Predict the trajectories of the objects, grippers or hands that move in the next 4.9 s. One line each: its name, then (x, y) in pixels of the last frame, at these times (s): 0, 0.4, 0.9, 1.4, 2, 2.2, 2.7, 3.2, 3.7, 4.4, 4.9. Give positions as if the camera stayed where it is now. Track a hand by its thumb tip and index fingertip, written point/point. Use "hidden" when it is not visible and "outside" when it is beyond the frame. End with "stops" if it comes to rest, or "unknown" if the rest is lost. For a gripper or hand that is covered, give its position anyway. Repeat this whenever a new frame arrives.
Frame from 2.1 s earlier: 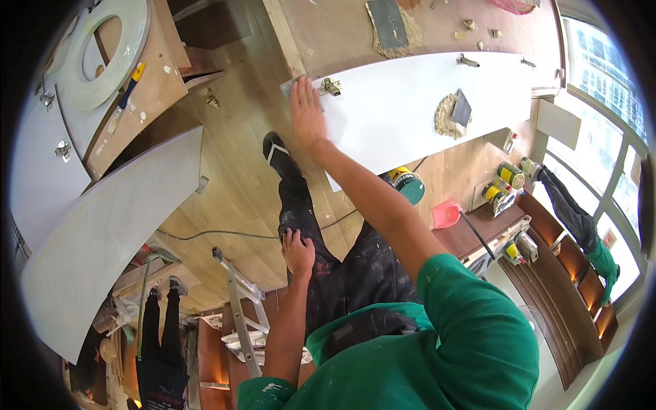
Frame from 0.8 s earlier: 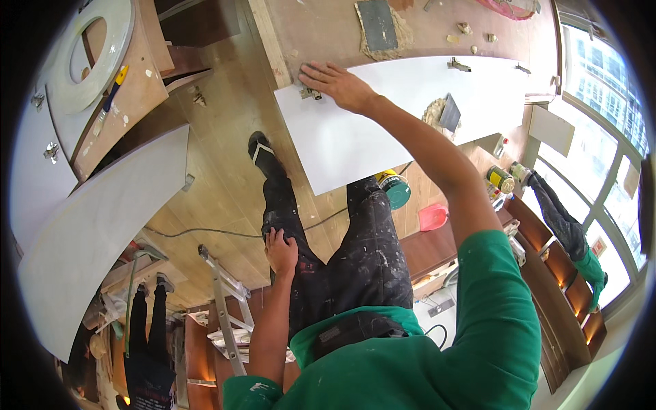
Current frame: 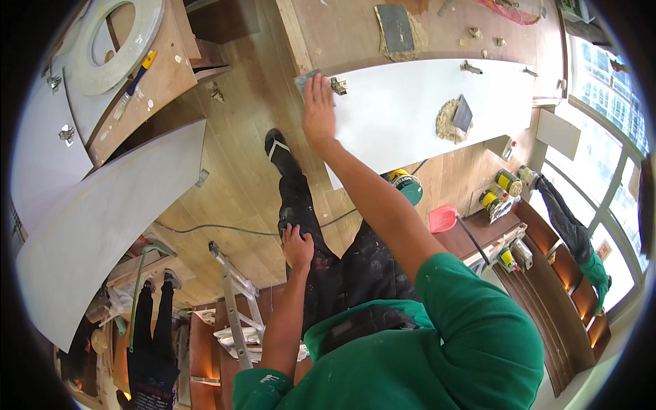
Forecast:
worn gray sandpaper piece: (309, 82) (280, 114) (414, 160) (463, 163) (459, 158) (458, 155) stops
left hand: (304, 235)/(296, 225) (292, 219)/(285, 211) (316, 115)/(309, 83) (290, 116)/(313, 82) (305, 87)/(298, 88) (309, 87)/(304, 86) (310, 87)/(303, 88) (309, 87)/(303, 87) (312, 85)/(305, 86) (310, 83)/(307, 84) (318, 88)/(303, 86)
right hand: (309, 109)/(307, 81) (296, 131)/(277, 112) (428, 179)/(417, 159) (468, 174)/(461, 157) (468, 168)/(458, 152) (467, 166)/(457, 150) stops

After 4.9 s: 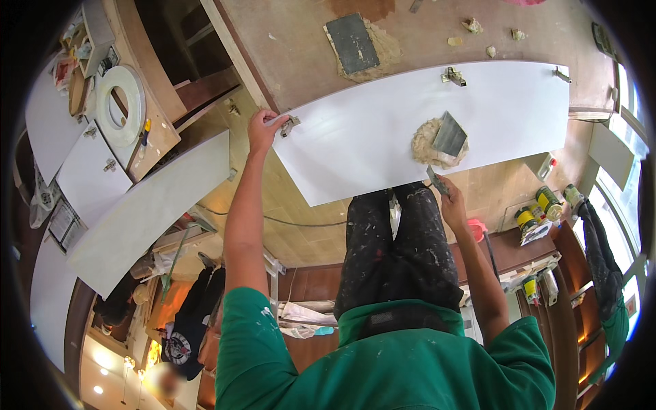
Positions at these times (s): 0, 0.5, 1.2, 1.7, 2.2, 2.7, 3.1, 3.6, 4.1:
worn gray sandpaper piece: (438, 181) (443, 177) (446, 130) (519, 81) (470, 62) (435, 56) (449, 63) (508, 64) (509, 58)
left hand: (288, 118)/(276, 116) (268, 120)/(268, 125) (378, 103)/(341, 86) (429, 101)/(425, 71) (371, 127)/(324, 120) (374, 128)/(329, 120) (365, 129)/(320, 122) (400, 117)/(341, 109) (399, 116)/(339, 106)
right hand: (447, 196)/(437, 176) (453, 191)/(444, 172) (457, 151)/(449, 118) (533, 116)/(528, 87) (479, 84)/(466, 63) (455, 68)/(429, 55) (465, 78)/(443, 63) (502, 75)/(497, 55) (508, 77)/(505, 56)

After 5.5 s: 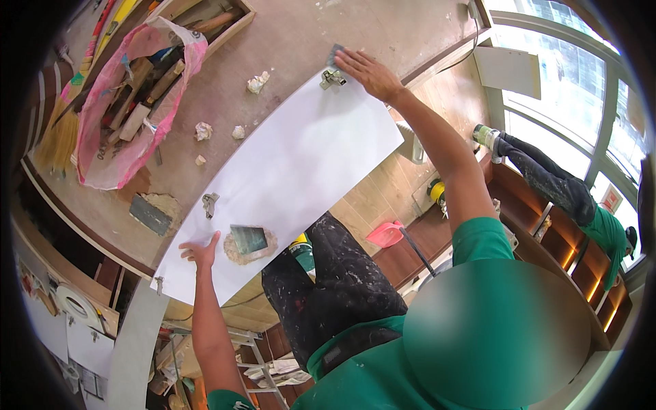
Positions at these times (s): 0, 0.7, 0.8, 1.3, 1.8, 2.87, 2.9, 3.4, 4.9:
worn gray sandpaper piece: (339, 56) (303, 78) (289, 96) (269, 105) (311, 78) (228, 230) (226, 233) (175, 213) (149, 208)
metal scraper blade: (249, 239) (249, 239) (249, 239) (249, 239) (249, 239) (249, 239) (249, 239) (249, 239) (184, 134)
beige round rag: (247, 246) (247, 246) (247, 246) (247, 246) (247, 246) (247, 246) (247, 246) (247, 246) (187, 122)
right hand: (367, 68)/(348, 52) (318, 104)/(306, 78) (298, 125)/(288, 100) (282, 132)/(267, 112) (334, 99)/(316, 78) (247, 229)/(237, 219) (243, 233)/(234, 222) (179, 216)/(175, 208) (212, 133)/(220, 119)

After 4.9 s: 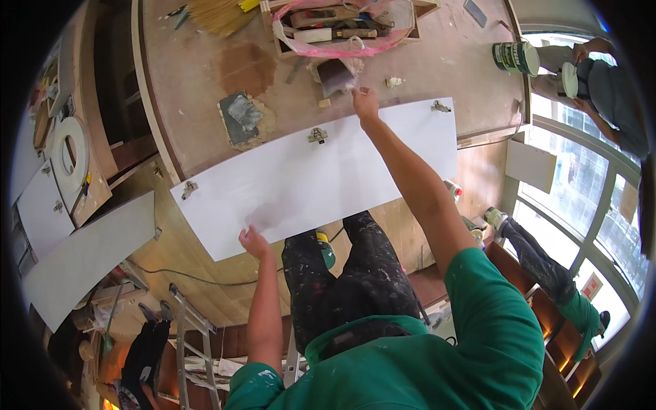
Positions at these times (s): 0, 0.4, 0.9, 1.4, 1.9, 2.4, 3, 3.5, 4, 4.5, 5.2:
white cabinet door with hinges: (323, 174) (325, 180) (334, 194) (305, 116) (369, 92) (350, 72) (304, 144) (283, 187) (292, 188) (308, 186) (308, 186)
metal scraper blade: (334, 75) (324, 91) stops
left hand: (250, 224)/(245, 229) (237, 240)/(251, 231) (209, 269)/(225, 244) (325, 191)/(294, 156) (283, 234)/(272, 207) (249, 250)/(256, 223) (226, 269)/(233, 244) (222, 269)/(224, 250) (239, 262)/(238, 246) (255, 249)/(257, 233) (259, 243)/(262, 227)
right hand: (349, 90)/(355, 87) (339, 142)/(344, 118) (400, 219)/(412, 179) unknown

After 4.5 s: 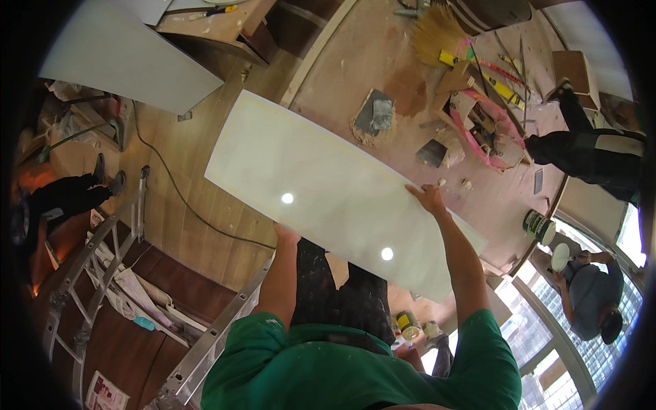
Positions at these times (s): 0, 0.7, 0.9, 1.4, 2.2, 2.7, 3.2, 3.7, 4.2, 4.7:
white cabinet door with hinges: (343, 200) (339, 200) (337, 200) (336, 206) (339, 191) (349, 187) (344, 190) stops
left hand: (278, 209)/(289, 198) (279, 207)/(290, 198) (292, 205)/(292, 196) (270, 200)/(287, 194) (261, 198)/(287, 185) (263, 194)/(270, 205) (352, 165)/(315, 145) (356, 166)/(319, 143) stops
right hand: (408, 189)/(421, 192) (402, 184)/(416, 185) (398, 184)/(411, 187) (393, 181)/(406, 181) (401, 160)/(415, 163) (425, 186)/(437, 183) (442, 223)/(445, 224) (461, 209)/(465, 208) (464, 206)/(465, 206) (466, 205)/(466, 207)

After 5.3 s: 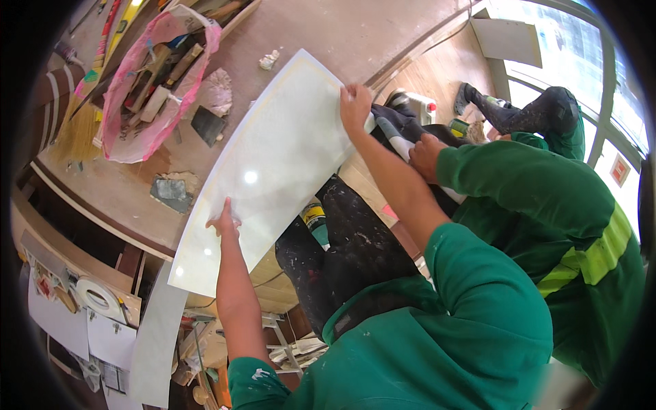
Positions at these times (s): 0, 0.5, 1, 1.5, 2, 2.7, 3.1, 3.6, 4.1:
strip of masking tape: hidden hidden hidden hidden (366, 128) (370, 124) (370, 120) (372, 126) (355, 159)
left hand: (229, 198)/(206, 225) (228, 198)/(206, 227) (227, 200)/(206, 226) (226, 202)/(206, 225) (226, 201)/(205, 227) (225, 200)/(206, 223) (226, 200)/(204, 227) (226, 197)/(204, 226) (251, 207)/(239, 211)
right hand: (343, 90)/(348, 90) (363, 138)/(369, 132) (375, 126)/(376, 122) (375, 125)/(375, 123) (375, 123)/(376, 123) (378, 124)/(379, 121) (375, 123)/(378, 118) (376, 129)/(381, 124) (364, 166)/(369, 165)

